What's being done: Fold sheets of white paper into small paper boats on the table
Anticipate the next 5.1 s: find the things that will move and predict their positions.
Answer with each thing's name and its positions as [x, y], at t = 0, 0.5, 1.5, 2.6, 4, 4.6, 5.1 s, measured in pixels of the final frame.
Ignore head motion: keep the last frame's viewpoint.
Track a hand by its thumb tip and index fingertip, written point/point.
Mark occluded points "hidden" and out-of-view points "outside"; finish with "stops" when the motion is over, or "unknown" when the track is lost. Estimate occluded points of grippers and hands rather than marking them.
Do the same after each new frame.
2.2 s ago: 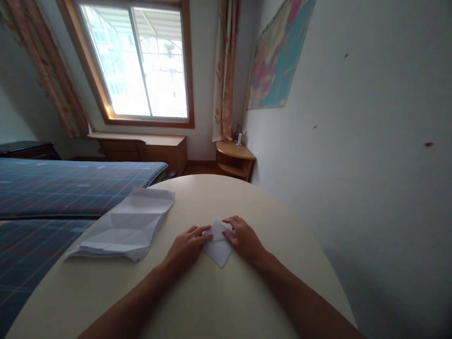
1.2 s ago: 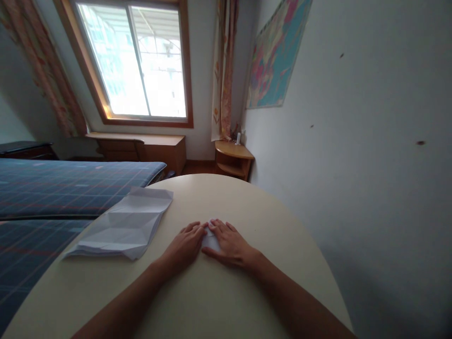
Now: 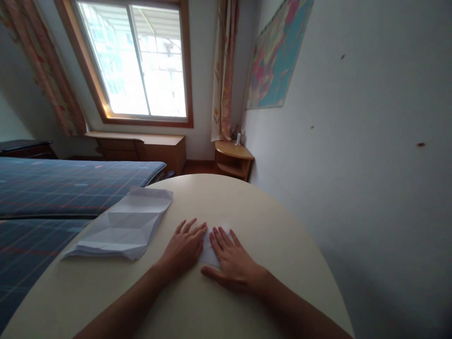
small folded white paper boat: [210, 249] [215, 244] [220, 243] [221, 249] [215, 238] [211, 224] [216, 234]
left hand: [200, 240]/[210, 230] [201, 242]/[211, 229] [207, 248]/[214, 232] [210, 235]/[213, 236] [206, 228]/[204, 229] [199, 223]/[197, 224] [200, 240]/[207, 238]
right hand: [201, 272]/[208, 235] [207, 266]/[214, 234] [227, 228]/[227, 224] [223, 223]/[222, 224] [214, 237]/[227, 208] [217, 232]/[217, 228] [228, 233]/[222, 235]

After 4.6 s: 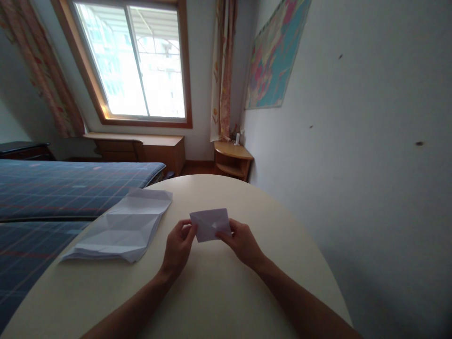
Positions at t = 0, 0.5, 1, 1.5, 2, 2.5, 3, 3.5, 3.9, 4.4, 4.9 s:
small folded white paper boat: [210, 224] [216, 235] [217, 237] [216, 233] [216, 233] [212, 236] [213, 237] [212, 237] [212, 234] stops
left hand: [199, 224]/[196, 225] [199, 240]/[206, 239] [204, 247]/[208, 247] [202, 237]/[208, 226] [205, 240]/[213, 238] [205, 241]/[213, 237] [206, 244]/[212, 240] [205, 242]/[212, 237] [204, 240]/[211, 236] [206, 241]/[209, 241] [201, 237]/[205, 238]
right hand: [217, 232]/[217, 229] [227, 234]/[222, 236] [230, 241]/[222, 241] [226, 232]/[222, 227] [226, 233]/[220, 225] [208, 257]/[210, 229] [209, 252]/[210, 227] [215, 245]/[209, 230] [216, 242]/[210, 240] [216, 240]/[212, 241] [220, 236]/[214, 235]

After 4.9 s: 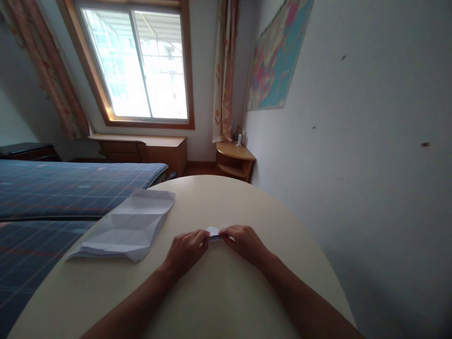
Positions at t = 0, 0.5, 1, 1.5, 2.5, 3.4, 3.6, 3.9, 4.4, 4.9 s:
small folded white paper boat: [214, 234] [215, 233] [214, 235] [211, 232] [208, 226] [211, 229] [211, 232] [211, 228] stops
left hand: [204, 237]/[207, 238] [203, 236]/[207, 235] [202, 235]/[203, 238] [199, 231]/[199, 231] [206, 229]/[199, 219] [211, 237]/[205, 233] [211, 239]/[206, 236] [209, 236]/[204, 233] [211, 234]/[203, 232] [207, 228]/[204, 231]
right hand: [223, 237]/[217, 236] [227, 235]/[218, 232] [223, 233]/[215, 231] [220, 233]/[216, 223] [212, 249]/[206, 241] [211, 239]/[215, 229] [210, 239]/[212, 235] [209, 235]/[211, 232] [211, 235]/[214, 224] [209, 240]/[212, 220]

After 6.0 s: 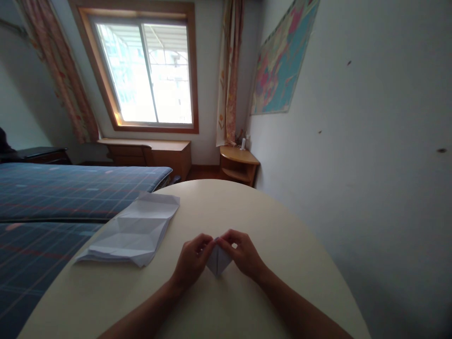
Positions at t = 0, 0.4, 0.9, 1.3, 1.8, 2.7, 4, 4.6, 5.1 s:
small folded white paper boat: [219, 256] [215, 250] [211, 227] [208, 229] [222, 241] [214, 241] [218, 248] [220, 241] [219, 242]
left hand: [216, 242]/[214, 248] [204, 230]/[205, 233] [184, 221]/[184, 223] [183, 222]/[183, 223] [201, 240]/[203, 236] [210, 240]/[204, 225] [214, 255]/[218, 247] [213, 253]/[218, 239] [215, 258]/[218, 238]
right hand: [218, 239]/[218, 245] [224, 230]/[223, 232] [237, 220]/[237, 219] [234, 224]/[235, 224] [222, 252]/[222, 231] [223, 238]/[218, 238] [223, 258]/[220, 252] [215, 259]/[221, 235] [216, 257]/[221, 236]

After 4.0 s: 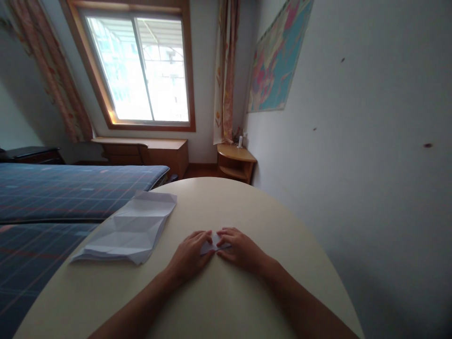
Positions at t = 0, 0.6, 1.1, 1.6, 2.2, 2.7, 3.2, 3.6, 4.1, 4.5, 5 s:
small folded white paper boat: [215, 243] [217, 237] [216, 238] [217, 236] stops
right hand: [220, 253]/[217, 248] [212, 254]/[218, 231] [213, 252]/[217, 232] [213, 254]/[216, 232] [216, 254]/[217, 238] [217, 251]/[214, 232] [215, 253]/[217, 236] [213, 249]/[215, 231] [217, 259]/[220, 243] [214, 249]/[219, 230] [220, 244]/[223, 225]

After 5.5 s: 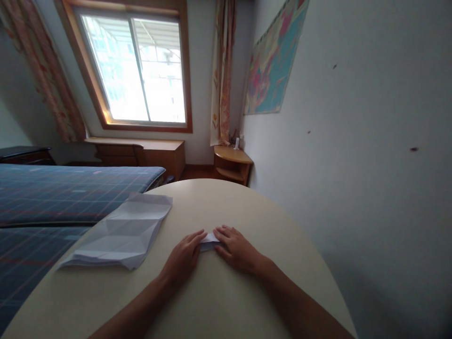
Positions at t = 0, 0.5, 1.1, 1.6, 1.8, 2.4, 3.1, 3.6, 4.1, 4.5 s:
left hand: [197, 245]/[208, 234] [196, 243]/[200, 229] [197, 237]/[194, 221] [199, 236]/[198, 225] [203, 237]/[201, 227] [206, 239]/[200, 226] [200, 239]/[202, 228] [201, 240]/[201, 229] [190, 236]/[191, 222] [194, 234]/[197, 230]
right hand: [215, 249]/[211, 232] [215, 255]/[209, 236] [214, 249]/[208, 234] [217, 235]/[209, 233] [215, 233]/[208, 228] [213, 242]/[204, 230] [210, 257]/[215, 239] [216, 246]/[217, 239] [221, 254]/[218, 227] [232, 238]/[230, 225]

